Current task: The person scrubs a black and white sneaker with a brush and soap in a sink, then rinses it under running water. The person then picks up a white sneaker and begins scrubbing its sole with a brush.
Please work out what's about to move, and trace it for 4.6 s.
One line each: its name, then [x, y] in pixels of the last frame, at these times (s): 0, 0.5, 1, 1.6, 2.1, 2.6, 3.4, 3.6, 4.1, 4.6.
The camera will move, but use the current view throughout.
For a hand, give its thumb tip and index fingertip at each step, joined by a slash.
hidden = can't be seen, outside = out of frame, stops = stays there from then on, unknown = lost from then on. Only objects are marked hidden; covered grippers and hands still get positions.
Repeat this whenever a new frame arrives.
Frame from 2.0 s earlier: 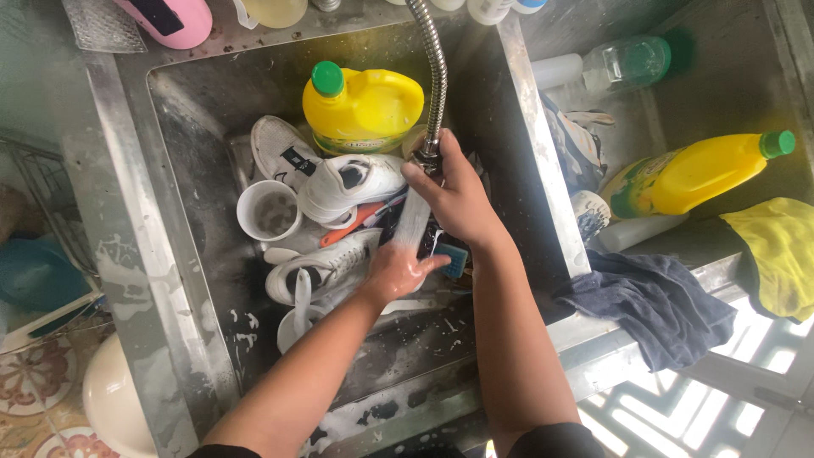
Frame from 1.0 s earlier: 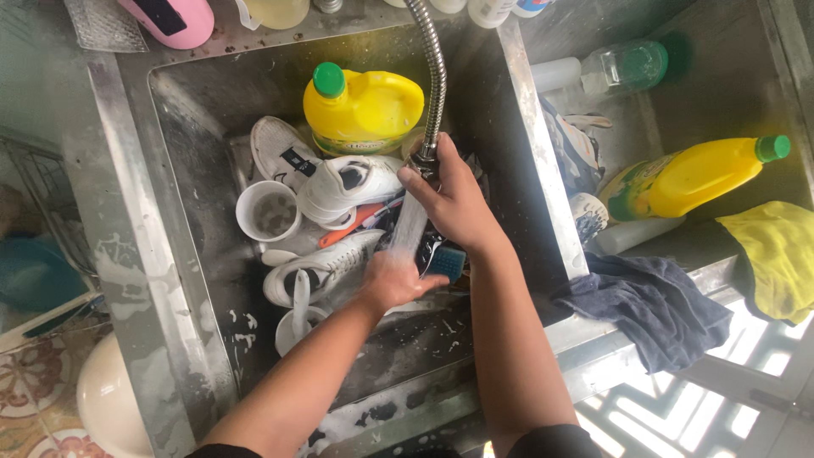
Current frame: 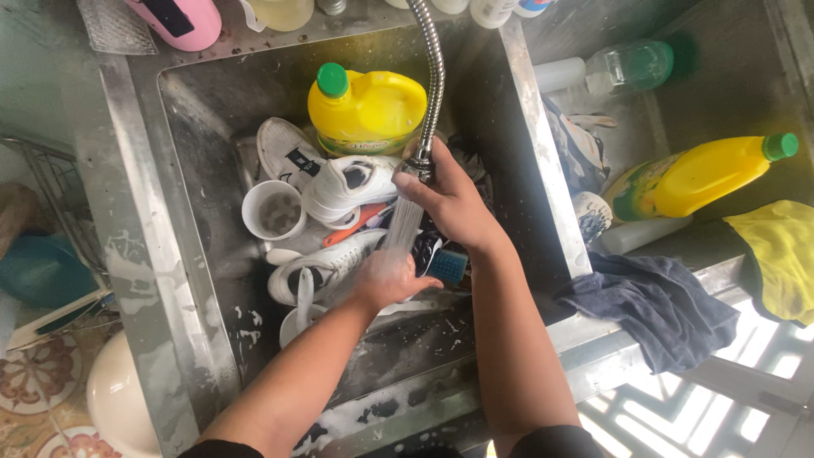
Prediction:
flexible metal faucet hose with spray head: [425, 148] [428, 147] [426, 147] [411, 146] [413, 150] [418, 150] [430, 143] [434, 139] [444, 135] [465, 125]
black and white sneaker: [426, 247] [426, 247] [426, 247] [408, 260] [408, 264] [410, 264] [420, 257] [420, 255] [422, 250] [399, 267]
left hand: [437, 287]/[402, 274] [431, 293]/[396, 270] [432, 293]/[400, 264] [368, 259]/[371, 249] [378, 248]/[380, 245] [377, 258]/[389, 233] [400, 238]/[399, 248] [404, 234]/[407, 241] [407, 242]/[410, 244] [363, 250]/[391, 249]
right hand: [397, 178]/[404, 154] [403, 177]/[409, 147] [403, 176]/[409, 140] [386, 179]/[401, 142] [390, 180]/[399, 145] [392, 178]/[404, 144] [407, 173]/[417, 135] [409, 173]/[417, 137] [421, 171]/[431, 127] [445, 161]/[450, 130]

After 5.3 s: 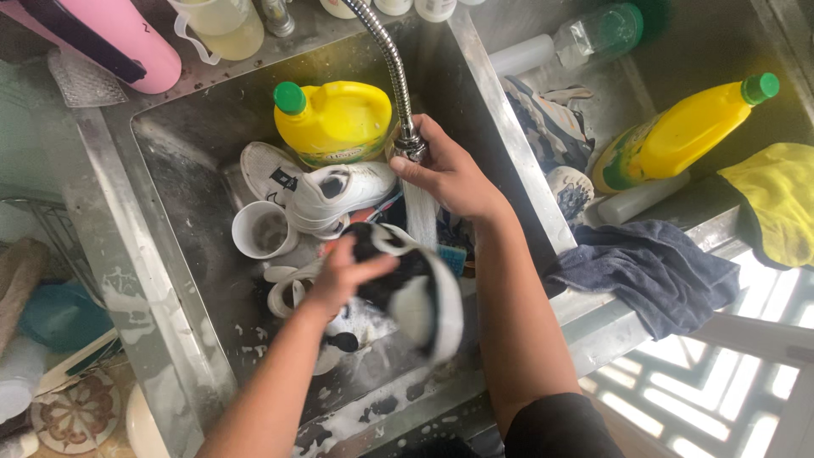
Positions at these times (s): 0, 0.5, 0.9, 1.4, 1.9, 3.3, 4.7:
flexible metal faucet hose with spray head: [407, 130] [384, 142] [369, 146] [374, 149] [365, 153] stops
black and white sneaker: [404, 288] [406, 264] [402, 263] [401, 263] [398, 265] [398, 267] [398, 299]
left hand: [392, 257]/[391, 237] [406, 271]/[400, 254] [401, 270]/[394, 253] [399, 270]/[392, 262] [385, 266]/[388, 267] [397, 277]/[388, 271] [409, 241]/[389, 242]
right hand: [393, 163]/[391, 134] [371, 181]/[369, 139] [359, 192]/[361, 145] [360, 195]/[359, 145] [351, 200]/[354, 145] [354, 205]/[353, 145] [355, 205]/[348, 150]

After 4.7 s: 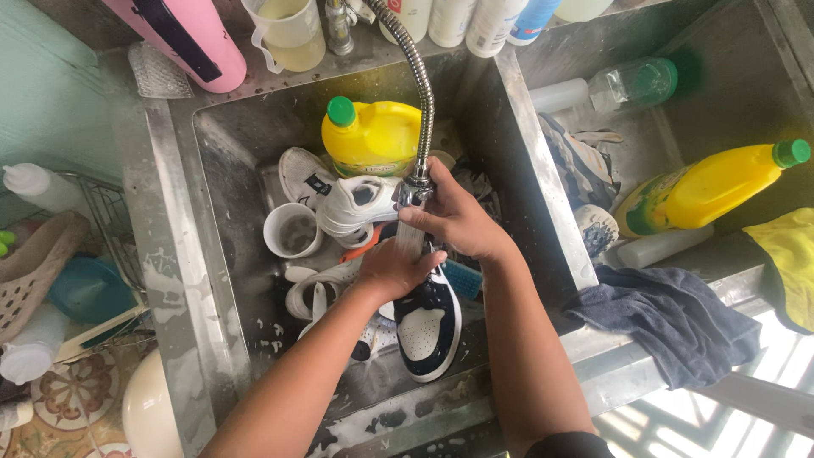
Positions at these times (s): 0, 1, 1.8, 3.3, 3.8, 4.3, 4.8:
flexible metal faucet hose with spray head: [418, 173] [427, 172] [426, 172] [372, 168] [377, 164] [442, 117] [419, 97]
black and white sneaker: [425, 312] [406, 297] [395, 259] [305, 339] [306, 327] [373, 321] [380, 323]
left hand: [444, 256]/[421, 256] [399, 229]/[428, 238] [380, 237]/[400, 227] [247, 386]/[292, 341] [282, 360]/[299, 344] [379, 329]/[369, 330] [372, 326]/[377, 316]
right hand: [403, 216]/[403, 163] [409, 214]/[407, 160] [409, 215]/[407, 164] [387, 187]/[356, 197] [392, 184]/[367, 186] [449, 198]/[449, 160] [438, 115]/[458, 96]

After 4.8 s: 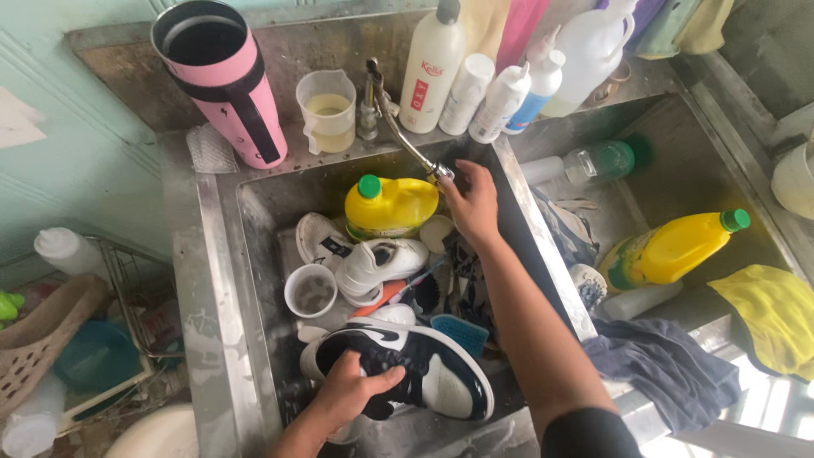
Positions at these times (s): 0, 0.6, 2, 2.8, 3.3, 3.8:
flexible metal faucet hose with spray head: [430, 167] [449, 179] [418, 234] stops
black and white sneaker: [407, 369] [424, 341] [421, 312] [420, 321] [432, 308] [430, 309]
left hand: [402, 371]/[402, 363] [426, 348]/[426, 336] [406, 295]/[422, 291] [447, 325]/[433, 319] [398, 281]/[430, 280] [414, 288]/[426, 293]
right hand: [447, 182]/[462, 167] [444, 190]/[454, 205] [407, 244]/[405, 235] [411, 247]/[409, 241] stops

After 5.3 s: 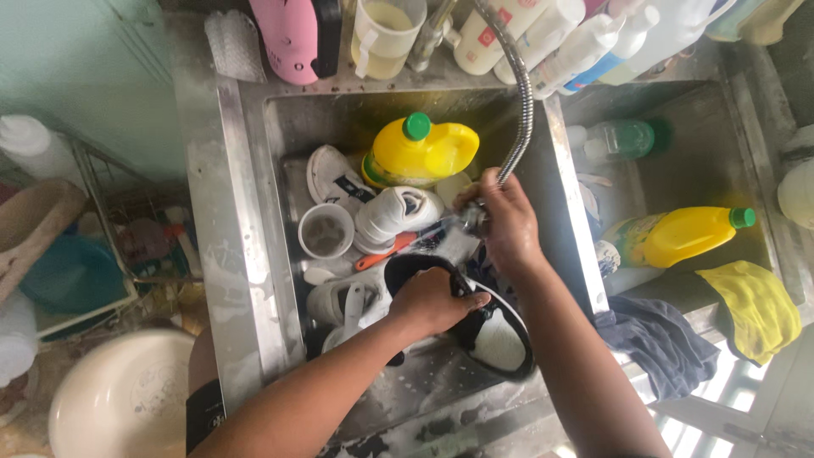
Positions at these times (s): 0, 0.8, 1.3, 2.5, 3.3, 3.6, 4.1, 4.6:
flexible metal faucet hose with spray head: [502, 176] [390, 147] stops
black and white sneaker: [460, 312] [442, 319] [366, 330] outside hidden hidden hidden hidden
white sneaker with beige sole: [346, 300] [346, 300] [346, 300] [346, 300] [346, 300] [346, 300] [350, 273] [378, 295]
left hand: [489, 300]/[450, 296] [434, 258]/[436, 259] [399, 258]/[428, 262] outside/[559, 442] [413, 426]/[405, 418] [365, 337]/[357, 309] [356, 274]/[314, 265] [373, 286]/[360, 282]
right hand: [489, 175]/[480, 181] [439, 187]/[426, 190] [434, 296]/[413, 290] outside [517, 353]/[507, 348] [602, 399]/[602, 392] outside [536, 412]/[551, 390]

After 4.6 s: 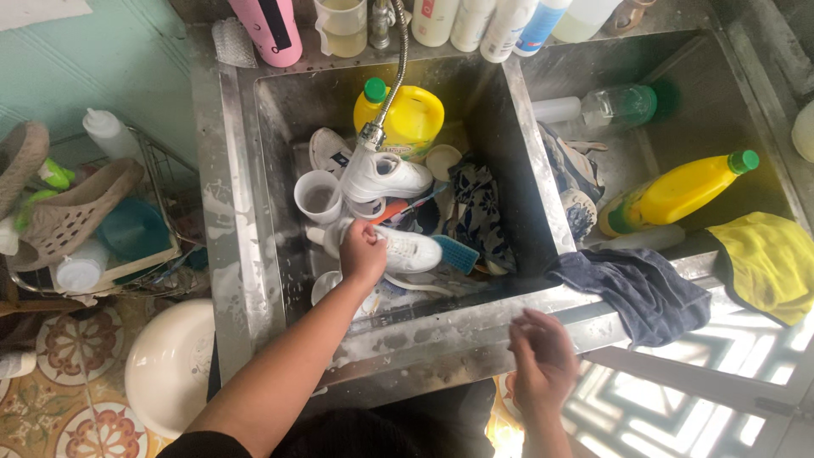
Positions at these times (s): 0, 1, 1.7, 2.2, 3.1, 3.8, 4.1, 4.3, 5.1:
white sneaker with beige sole: [388, 248] [441, 235] [432, 227] [322, 223] [298, 223] [285, 296] [275, 298] [255, 298] [250, 307]
blue scrub brush: [457, 254] [457, 254] [457, 254] [457, 254] [457, 254] [435, 242] [402, 224] [381, 238] [352, 277]
left hand: [383, 241]/[372, 236] [372, 226]/[346, 223] [389, 315]/[358, 248] [296, 267]/[300, 243] [269, 273]/[287, 247] [251, 333]/[264, 314] [248, 341]/[231, 304] [229, 352]/[246, 316] [251, 363]/[235, 327]
right hand: [514, 332]/[527, 311] [433, 301]/[450, 228] [411, 241]/[426, 222] [411, 186]/[411, 171] outside/[397, 9] [449, 251]/[446, 227] [394, 248]/[413, 214] [375, 265]/[403, 218] [357, 306]/[369, 276]

